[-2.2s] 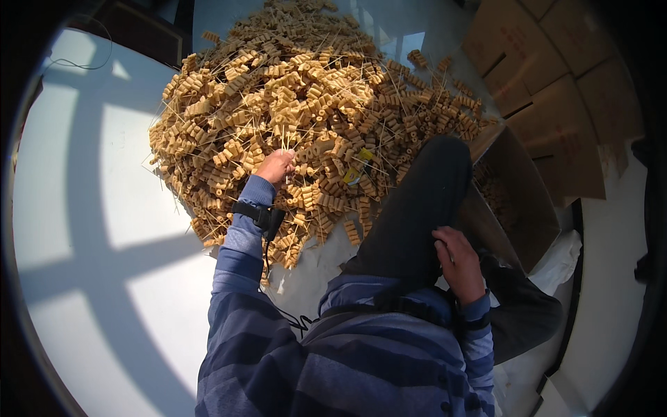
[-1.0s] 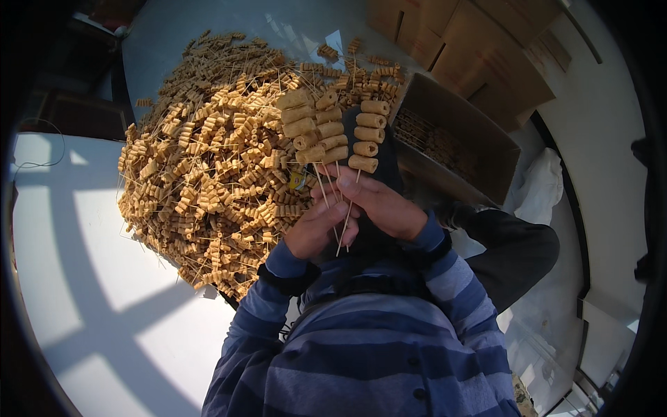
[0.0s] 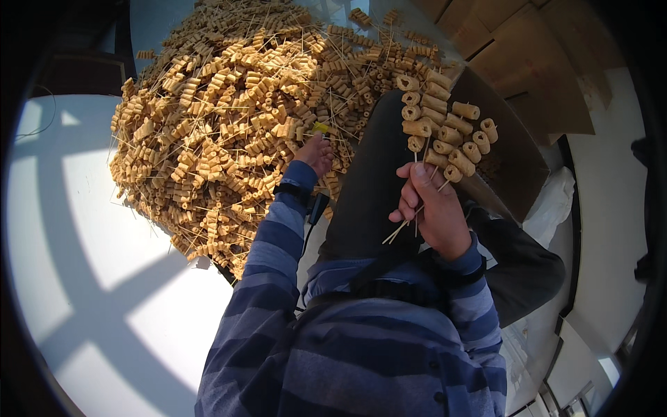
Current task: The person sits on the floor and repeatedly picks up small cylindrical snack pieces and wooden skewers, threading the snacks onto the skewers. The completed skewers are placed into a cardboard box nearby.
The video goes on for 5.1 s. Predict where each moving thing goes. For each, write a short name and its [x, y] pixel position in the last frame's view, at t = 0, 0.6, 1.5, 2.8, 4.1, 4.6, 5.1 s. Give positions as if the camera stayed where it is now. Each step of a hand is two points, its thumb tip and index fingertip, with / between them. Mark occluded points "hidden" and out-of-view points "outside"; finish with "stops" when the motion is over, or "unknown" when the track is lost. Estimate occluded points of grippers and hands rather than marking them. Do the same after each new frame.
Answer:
bunch of skewered snack rolls: [442, 125] [423, 132] [487, 168] [469, 160] [511, 195] [499, 194] [489, 193]
left hand: [318, 133]/[325, 143] [349, 167]/[356, 181] [385, 150]/[398, 158] [332, 98]/[328, 101] [453, 167]/[459, 156] [450, 188]/[466, 165] [461, 187]/[475, 160]
right hand: [420, 165]/[401, 175] [407, 173]/[388, 182] [454, 209]/[436, 211] [452, 192]/[435, 200] [481, 247]/[463, 248] [481, 232]/[457, 241] [468, 234]/[449, 242]

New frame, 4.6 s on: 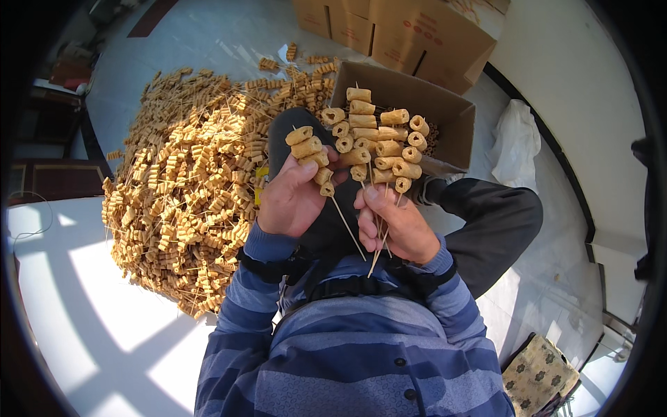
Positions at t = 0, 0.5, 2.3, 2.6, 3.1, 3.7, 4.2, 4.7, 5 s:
bunch of skewered snack rolls: [370, 144] [359, 149] [288, 146] [327, 164] [331, 163] [315, 157] [333, 162] [342, 161] [324, 157]
left hand: [307, 162]/[323, 138] [311, 156]/[331, 130] [270, 150]/[292, 121] [303, 174]/[327, 135] [302, 167]/[332, 127] [293, 163]/[320, 126] [309, 168]/[336, 131] [319, 169]/[347, 134] [301, 159]/[332, 127]
right hand: [372, 186]/[359, 206] [362, 194]/[354, 211] [376, 187]/[372, 205] [379, 182]/[381, 193] [363, 199]/[358, 200] [379, 185]/[364, 187] [368, 173]/[367, 173] [361, 176]/[369, 156] [384, 173]/[379, 163]

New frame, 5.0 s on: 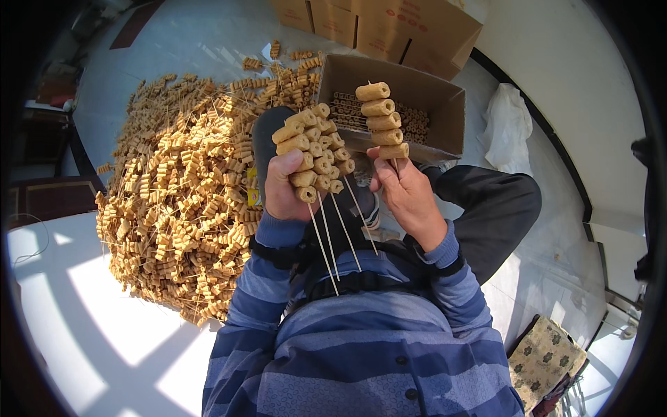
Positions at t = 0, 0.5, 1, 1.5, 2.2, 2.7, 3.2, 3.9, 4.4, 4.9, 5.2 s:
bunch of skewered snack rolls: [314, 151] [329, 150] [313, 143] [350, 105] [344, 57] [351, 122] [347, 129] hidden hidden hidden hidden
small bunch of skewered snack rolls: hidden hidden hidden hidden hidden hidden hidden hidden hidden [210, 125] [199, 117]
left hand: [290, 155]/[320, 120] [299, 156]/[332, 120] [286, 142]/[314, 112] [346, 113]/[350, 84] [333, 60]/[329, 49] [252, 116]/[223, 98] [246, 139]/[222, 124] [247, 178]/[234, 170] [205, 144]/[195, 134] [215, 144]/[213, 146] [205, 132]/[200, 140]
right hand: [377, 163]/[371, 154] [358, 180]/[354, 173] [355, 195]/[349, 182] [341, 146]/[369, 93] [342, 81]/[362, 61] [363, 138]/[361, 108] [347, 146]/[348, 117] [352, 134]/[356, 113] [371, 121]/[371, 105] [395, 126]/[395, 111] [378, 116]/[378, 102]

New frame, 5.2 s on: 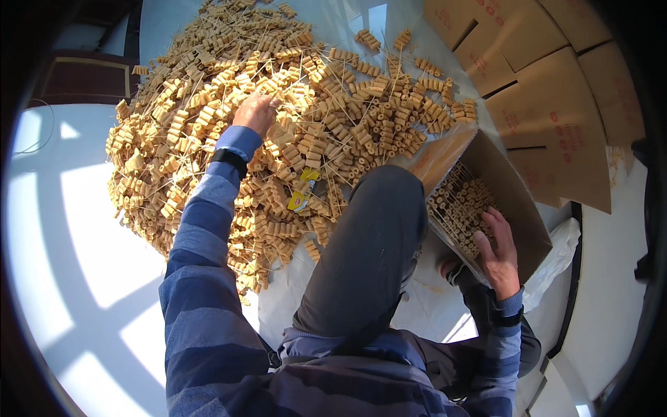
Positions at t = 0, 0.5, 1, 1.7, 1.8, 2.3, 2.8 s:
small bunch of skewered snack rolls: [279, 79] [266, 127] [429, 205] [472, 188] [477, 189] [455, 189] [448, 218]
left hand: [278, 102]/[267, 108] [296, 229]/[317, 211] [359, 326]/[399, 325] [304, 145]/[319, 153] [304, 144]/[318, 149] [250, 190]/[247, 188] [244, 185]/[234, 189]
right hand: [479, 237]/[487, 217] [379, 266]/[344, 261] [397, 263]/[371, 261] [456, 243]/[434, 245] [459, 243]/[439, 245] [440, 243]/[421, 244] [424, 274]/[411, 271]

